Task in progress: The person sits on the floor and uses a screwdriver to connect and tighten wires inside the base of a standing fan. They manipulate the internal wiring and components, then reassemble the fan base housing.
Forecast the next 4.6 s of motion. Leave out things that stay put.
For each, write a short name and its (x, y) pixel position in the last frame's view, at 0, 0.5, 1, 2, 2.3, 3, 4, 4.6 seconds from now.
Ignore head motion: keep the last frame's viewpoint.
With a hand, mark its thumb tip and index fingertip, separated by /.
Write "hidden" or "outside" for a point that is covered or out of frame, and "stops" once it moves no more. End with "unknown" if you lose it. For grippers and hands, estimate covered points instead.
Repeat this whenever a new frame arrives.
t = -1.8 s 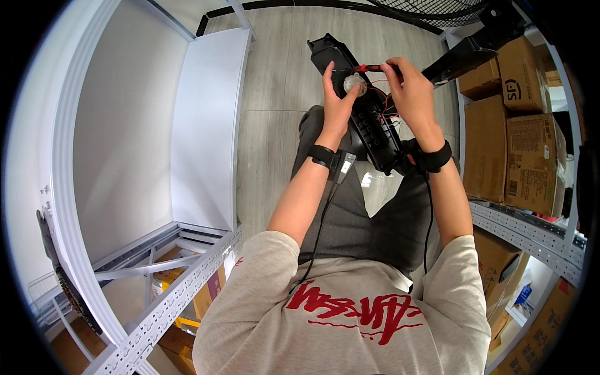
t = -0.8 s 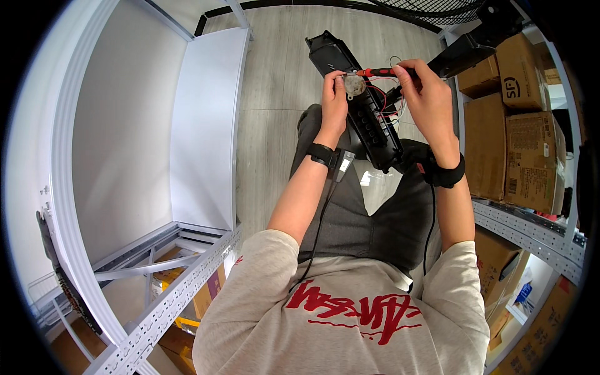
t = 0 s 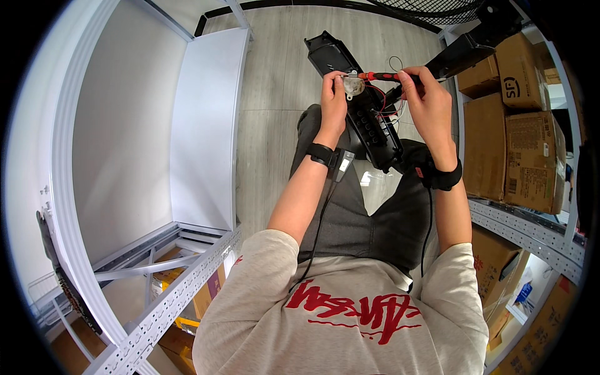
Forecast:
red and black screwdriver: (382, 77) (382, 78) (382, 77) (382, 77) (391, 88) (381, 94) stops
left hand: (338, 77)/(345, 75) (339, 76)/(346, 75) (339, 77)/(346, 75) (338, 76)/(344, 71) (342, 77)/(343, 70) (350, 81)/(346, 70) stops
right hand: (401, 75)/(406, 73) (400, 78)/(405, 74) (401, 78)/(404, 73) (399, 81)/(403, 76) (407, 87)/(412, 83) (392, 93)/(397, 87) (391, 89)/(406, 89) (393, 86)/(402, 80)

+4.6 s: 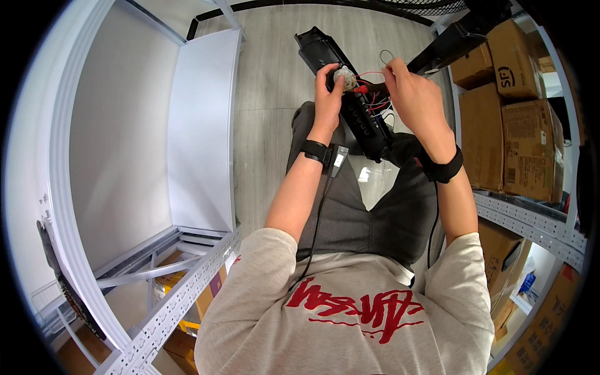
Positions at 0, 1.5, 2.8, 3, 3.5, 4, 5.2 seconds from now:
red and black screwdriver: (374, 88) (369, 85) (368, 77) (380, 57) (365, 57) (357, 59) (350, 62)
left hand: (342, 76)/(336, 65) (342, 76)/(330, 60) (340, 77)/(310, 55) (335, 75)/(309, 58) unknown
right hand: (385, 79)/(393, 73) (381, 82)/(397, 80) (376, 74)/(389, 75) (394, 59)/(405, 59) (378, 59)/(386, 54) (367, 60)/(374, 55) (360, 61)/(366, 56)

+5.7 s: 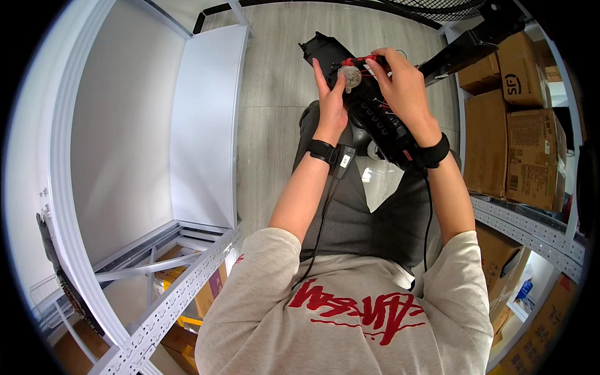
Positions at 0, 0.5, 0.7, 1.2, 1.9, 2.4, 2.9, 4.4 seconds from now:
red and black screwdriver: (360, 61) (359, 60) (361, 61) (364, 64) (369, 65) (375, 70) (379, 71) (375, 75)
left hand: (342, 74)/(316, 59) (346, 75)/(318, 58) (345, 75)/(317, 58) (347, 76)/(320, 57) (348, 75)/(322, 55) (335, 70)/(334, 60) (336, 71)/(335, 65) (333, 72)/(335, 66)
right hand: (371, 62)/(376, 55) (371, 62)/(377, 57) (372, 63)/(378, 59) (375, 66)/(382, 61) (382, 67)/(388, 65) (393, 71)/(398, 70) (400, 75)/(405, 72) (392, 80)/(397, 74)

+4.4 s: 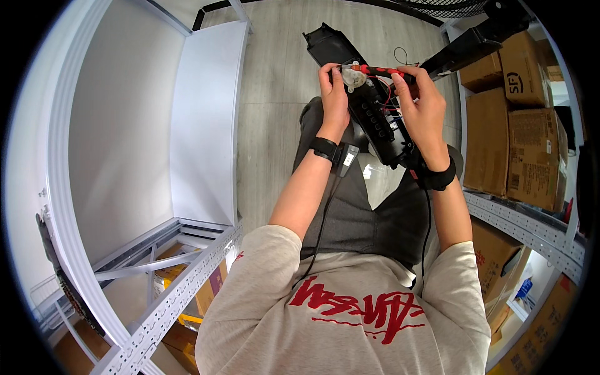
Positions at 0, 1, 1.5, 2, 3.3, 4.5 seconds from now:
red and black screwdriver: (378, 71) (372, 73) (365, 65) (373, 68) (388, 77) (395, 82)
left hand: (335, 68)/(337, 63) (330, 68)/(333, 63) (333, 68)/(326, 55) (335, 68)/(333, 53) (320, 68)/(318, 56) (336, 72)/(345, 64)
right hand: (396, 76)/(401, 71) (387, 78)/(394, 72) (379, 70)/(385, 66) (389, 72)/(394, 68) (408, 85)/(412, 81) (416, 89)/(419, 85)

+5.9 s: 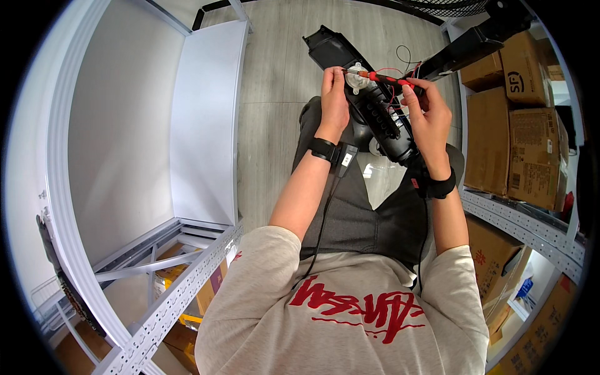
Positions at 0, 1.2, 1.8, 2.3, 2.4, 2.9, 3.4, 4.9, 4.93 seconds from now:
red and black screwdriver: (385, 79) (380, 90) (376, 86) (386, 63) (386, 63) (384, 65) (383, 61) (384, 76) (384, 76)
right hand: (405, 87)/(409, 82) (382, 91)/(399, 90) (381, 84)/(395, 83) (398, 64)/(407, 58) (397, 64)/(406, 58) (401, 67)/(402, 60) (399, 61)/(398, 54) (406, 85)/(407, 75) (406, 85)/(408, 75)

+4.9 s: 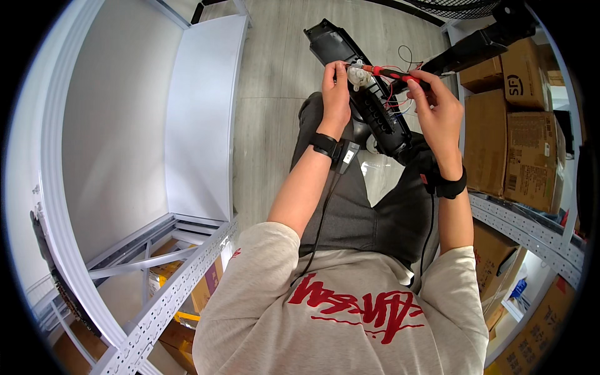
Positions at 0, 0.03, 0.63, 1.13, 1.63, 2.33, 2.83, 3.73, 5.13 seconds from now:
red and black screwdriver: (388, 73) (388, 73) (388, 76) (387, 76) (403, 95) stops
left hand: (339, 63)/(348, 66) (338, 63)/(348, 66) (336, 63)/(346, 66) (335, 62)/(346, 57) (356, 72)/(342, 54) stops
right hand: (410, 83)/(412, 73) (410, 83)/(412, 73) (408, 87)/(408, 75) (411, 87)/(411, 78) (419, 102)/(421, 91) (411, 103)/(414, 94) (408, 99)/(419, 91) (411, 96)/(425, 97) (413, 93)/(423, 93)

